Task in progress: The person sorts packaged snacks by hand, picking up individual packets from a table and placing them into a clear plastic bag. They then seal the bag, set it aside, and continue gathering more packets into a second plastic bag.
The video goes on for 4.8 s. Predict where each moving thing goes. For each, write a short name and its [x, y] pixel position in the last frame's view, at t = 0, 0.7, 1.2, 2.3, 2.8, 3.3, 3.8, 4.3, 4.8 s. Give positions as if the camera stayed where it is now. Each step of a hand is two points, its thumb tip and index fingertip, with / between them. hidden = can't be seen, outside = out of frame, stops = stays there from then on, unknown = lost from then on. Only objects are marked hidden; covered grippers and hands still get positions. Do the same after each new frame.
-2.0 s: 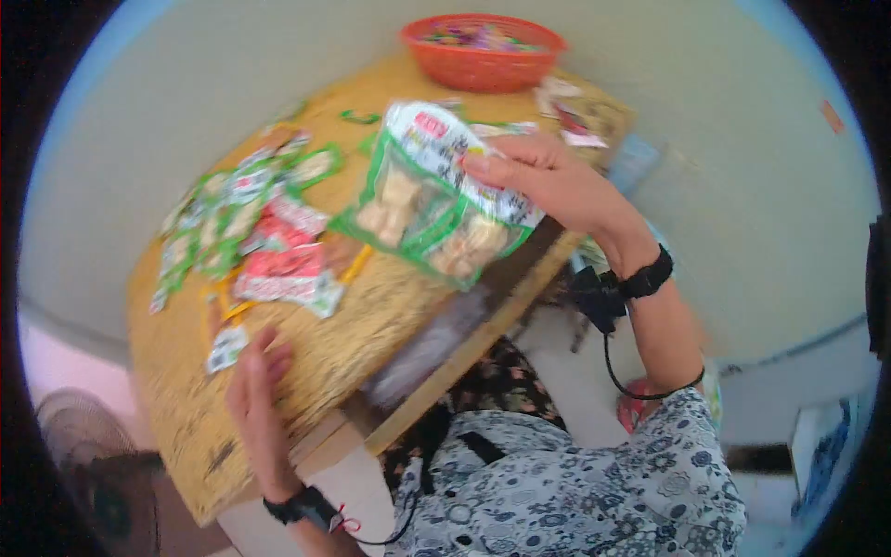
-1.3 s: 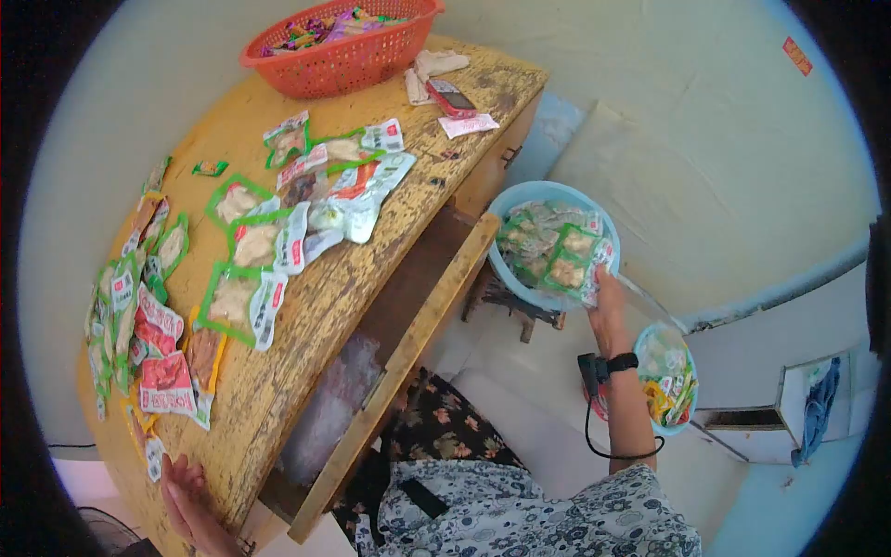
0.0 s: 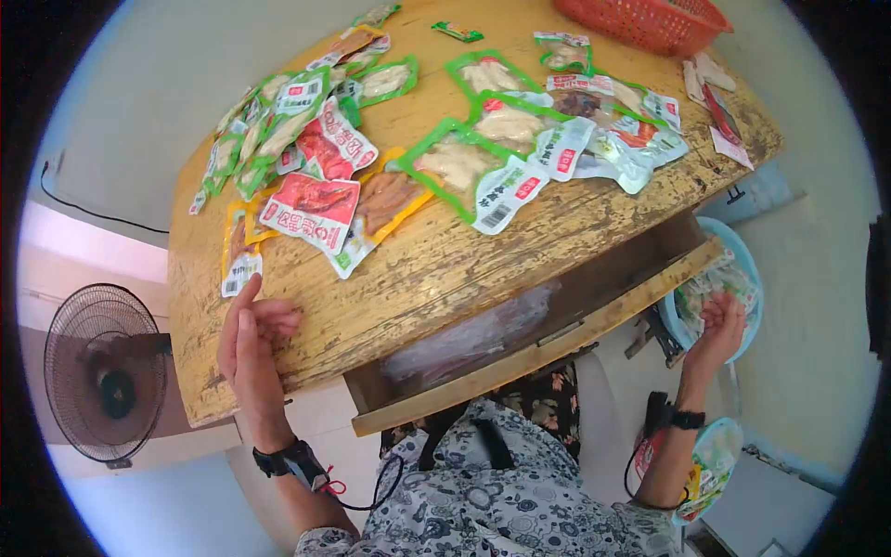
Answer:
clear plastic zip bag: [471, 338] [471, 338] [446, 360] [356, 299] [331, 333] [239, 347] [322, 262] [379, 251] [401, 269]
left hand: [243, 312]/[255, 277] [253, 331]/[256, 289] [268, 337]/[267, 293] [214, 322]/[226, 317] [209, 415]/[215, 410] [256, 434]/[240, 433] [281, 365]/[275, 365] [338, 367]/[323, 371] [365, 348]/[356, 329]
right hand: [734, 304]/[726, 292] [420, 384]/[440, 342] [444, 389]/[431, 376] [416, 401]/[396, 377] [310, 399]/[299, 344] [179, 398]/[169, 343] [271, 233]/[273, 201] [372, 340]/[375, 298] [393, 350]/[393, 340]

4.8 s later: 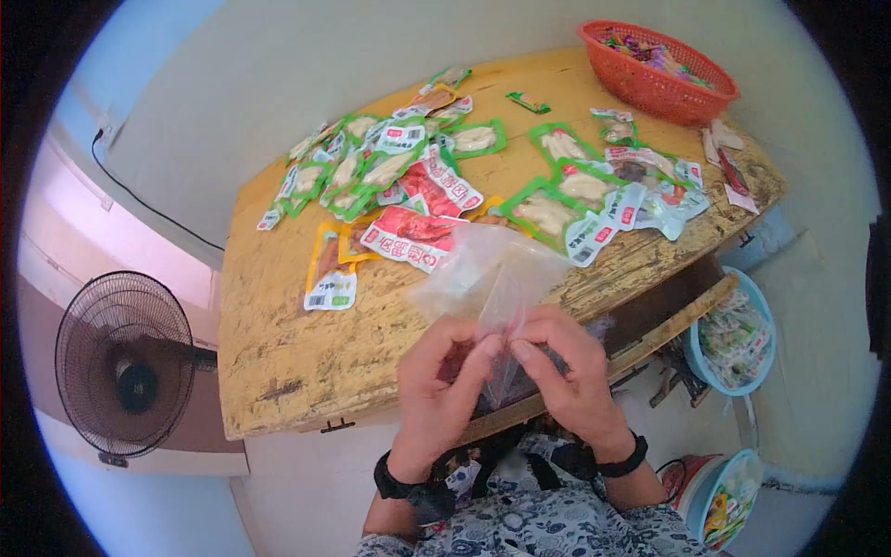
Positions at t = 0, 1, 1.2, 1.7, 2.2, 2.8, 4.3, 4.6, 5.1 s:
clear plastic zip bag: [494, 299] [469, 297] [495, 271] [563, 239] [365, 317] [394, 323] [406, 341] [440, 323] [393, 332]
green-edged snack packet: [558, 221] [602, 212] [698, 224] [578, 284] [406, 341] [427, 331] [414, 338] [435, 325] [430, 336]
left hand: [497, 346]/[487, 332] [435, 309]/[420, 299] [476, 279]/[454, 262] [541, 301]/[533, 291] [523, 451]/[541, 426] [467, 354]/[453, 329] [426, 273]/[427, 260] [437, 276]/[437, 246] [335, 343]/[325, 299]
right hand: [520, 348]/[520, 340] [666, 241]/[654, 227] [761, 333]/[766, 302] [647, 337]/[631, 316] [473, 342]/[460, 308] [468, 329]/[449, 301] [450, 335]/[449, 323] [447, 320]/[447, 310] [467, 312]/[465, 299]

